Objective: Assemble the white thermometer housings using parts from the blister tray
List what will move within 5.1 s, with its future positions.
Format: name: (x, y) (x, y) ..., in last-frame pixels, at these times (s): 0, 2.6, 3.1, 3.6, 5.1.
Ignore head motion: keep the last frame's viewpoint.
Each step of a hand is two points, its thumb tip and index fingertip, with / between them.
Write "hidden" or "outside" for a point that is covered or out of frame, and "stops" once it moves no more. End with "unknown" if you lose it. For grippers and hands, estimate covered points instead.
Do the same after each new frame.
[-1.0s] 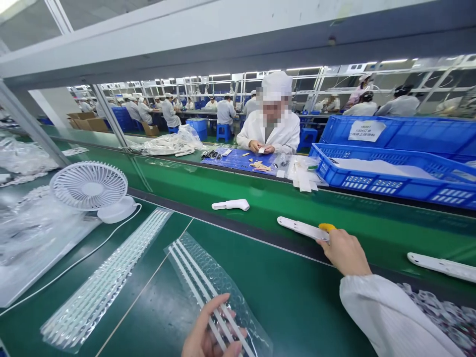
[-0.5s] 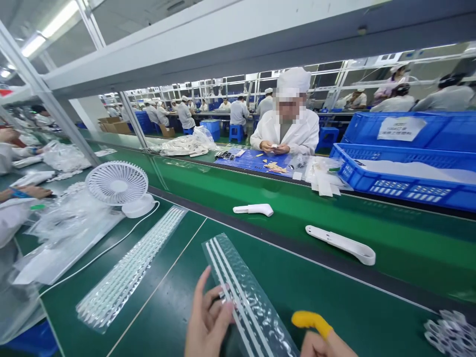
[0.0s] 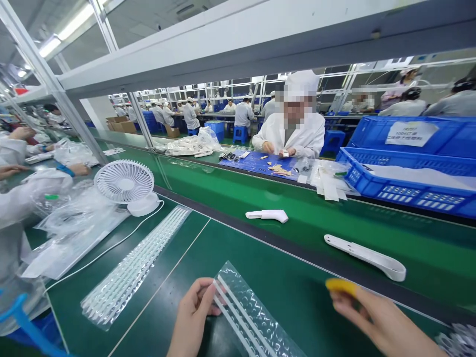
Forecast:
clear plastic sheet with white adhesive strips: (253, 319) hidden hidden (261, 342) (243, 336)

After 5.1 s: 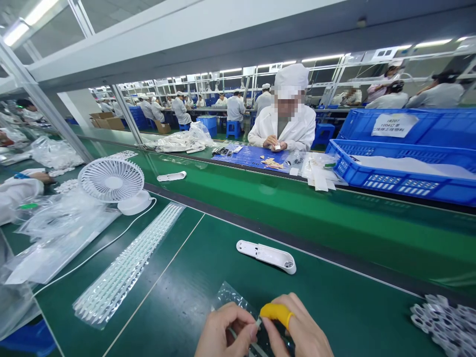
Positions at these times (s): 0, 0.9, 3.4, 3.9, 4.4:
clear plastic sheet with white adhesive strips: (239, 322) (249, 327) stops
white thermometer housing: (266, 256) (266, 256) (277, 327) (275, 326) (278, 319)
small white adhesive strip: (258, 322) (250, 312) hidden hidden hidden
left hand: (257, 325)/(257, 333) (253, 313)/(246, 324) unknown
right hand: (271, 308)/(266, 316) (271, 284)/(269, 293) (310, 332)/(301, 295) (310, 325)/(299, 299) (314, 313)/(304, 296)

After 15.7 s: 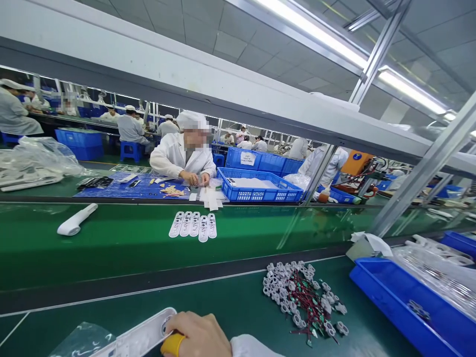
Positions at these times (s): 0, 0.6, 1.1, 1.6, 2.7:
white thermometer housing: (138, 339) (142, 348) outside outside outside
right hand: (165, 356)/(161, 332) outside/(170, 341) (187, 333)/(186, 337) (185, 340)/outside (190, 354)/(176, 334)

